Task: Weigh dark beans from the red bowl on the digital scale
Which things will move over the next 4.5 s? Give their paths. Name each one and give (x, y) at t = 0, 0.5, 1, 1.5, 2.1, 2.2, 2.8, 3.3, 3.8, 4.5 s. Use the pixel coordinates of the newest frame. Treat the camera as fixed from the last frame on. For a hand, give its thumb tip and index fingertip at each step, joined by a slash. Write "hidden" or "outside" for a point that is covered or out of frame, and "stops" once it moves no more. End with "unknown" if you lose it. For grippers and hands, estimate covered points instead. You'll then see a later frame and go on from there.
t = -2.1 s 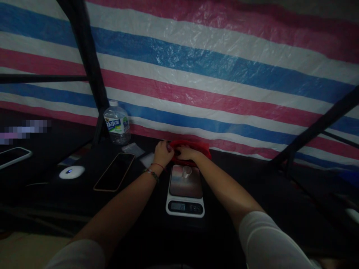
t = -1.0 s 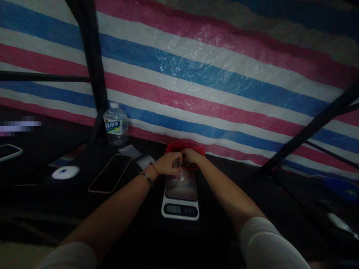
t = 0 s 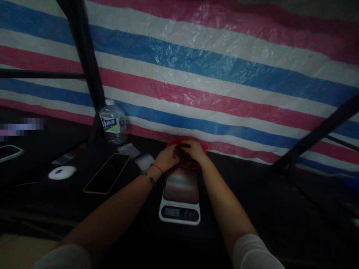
small clear plastic cup: (177, 153) (176, 152) (177, 153) (177, 153) (175, 151) (174, 151) (179, 153) (178, 151) (182, 167) (181, 173)
left hand: (179, 157)/(179, 147) (180, 156)/(178, 147) (180, 156)/(179, 149) (178, 156)/(179, 150) (177, 155)/(178, 145) (177, 154)/(177, 144) (174, 157)/(179, 144) (172, 152)/(177, 143) (169, 151)/(172, 141) (171, 155)/(176, 150)
right hand: (183, 148)/(179, 144) (179, 153)/(175, 150) (181, 152)/(176, 147) (179, 151)/(177, 150) (184, 150)/(175, 145) (182, 154)/(174, 145) (178, 157)/(175, 150) (178, 157)/(176, 148) (183, 175)/(178, 168) (190, 160)/(184, 157)

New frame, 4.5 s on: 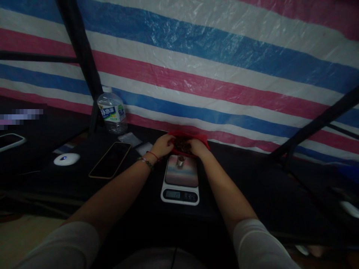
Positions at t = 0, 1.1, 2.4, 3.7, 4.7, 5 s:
right hand: (190, 148)/(185, 146) (191, 148)/(186, 147) (187, 148)/(183, 146) (181, 160)/(178, 158) (181, 158)/(175, 160) (183, 154)/(175, 156)

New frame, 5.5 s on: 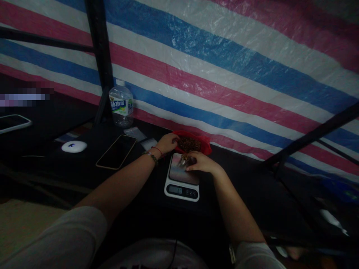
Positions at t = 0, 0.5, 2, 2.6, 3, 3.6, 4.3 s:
right hand: (187, 170)/(183, 158) (187, 162)/(185, 160) (187, 157)/(183, 155) (189, 155)/(186, 154) (184, 173)/(183, 174) (198, 148)/(196, 145) (185, 161)/(184, 151)

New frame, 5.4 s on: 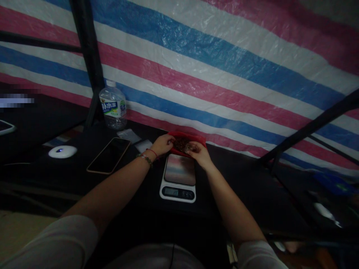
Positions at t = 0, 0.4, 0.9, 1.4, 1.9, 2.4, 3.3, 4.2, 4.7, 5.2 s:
small clear plastic cup: (188, 148) (182, 163) stops
small clear plastic lid: hidden hidden hidden hidden (178, 145) (175, 142) (168, 137) stops
left hand: (172, 144)/(175, 142) (172, 144)/(176, 141) (176, 147)/(183, 134) (179, 148)/(180, 130) (179, 151)/(184, 138) (179, 148)/(178, 138) (175, 139)/(172, 136) stops
right hand: (188, 152)/(189, 143) (181, 168)/(180, 157) (178, 144)/(174, 146) (176, 146)/(175, 144) (179, 149)/(177, 149) (187, 141)/(185, 143) (185, 148)/(183, 144) (183, 148)/(180, 145) (186, 147)/(181, 146) (187, 145)/(183, 144)

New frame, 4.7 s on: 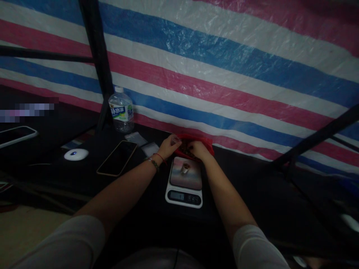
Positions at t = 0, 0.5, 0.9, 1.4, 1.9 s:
right hand: (191, 149)/(186, 149) (193, 147)/(189, 146) (192, 151)/(189, 149) (190, 158)/(187, 157) (188, 165)/(184, 164)

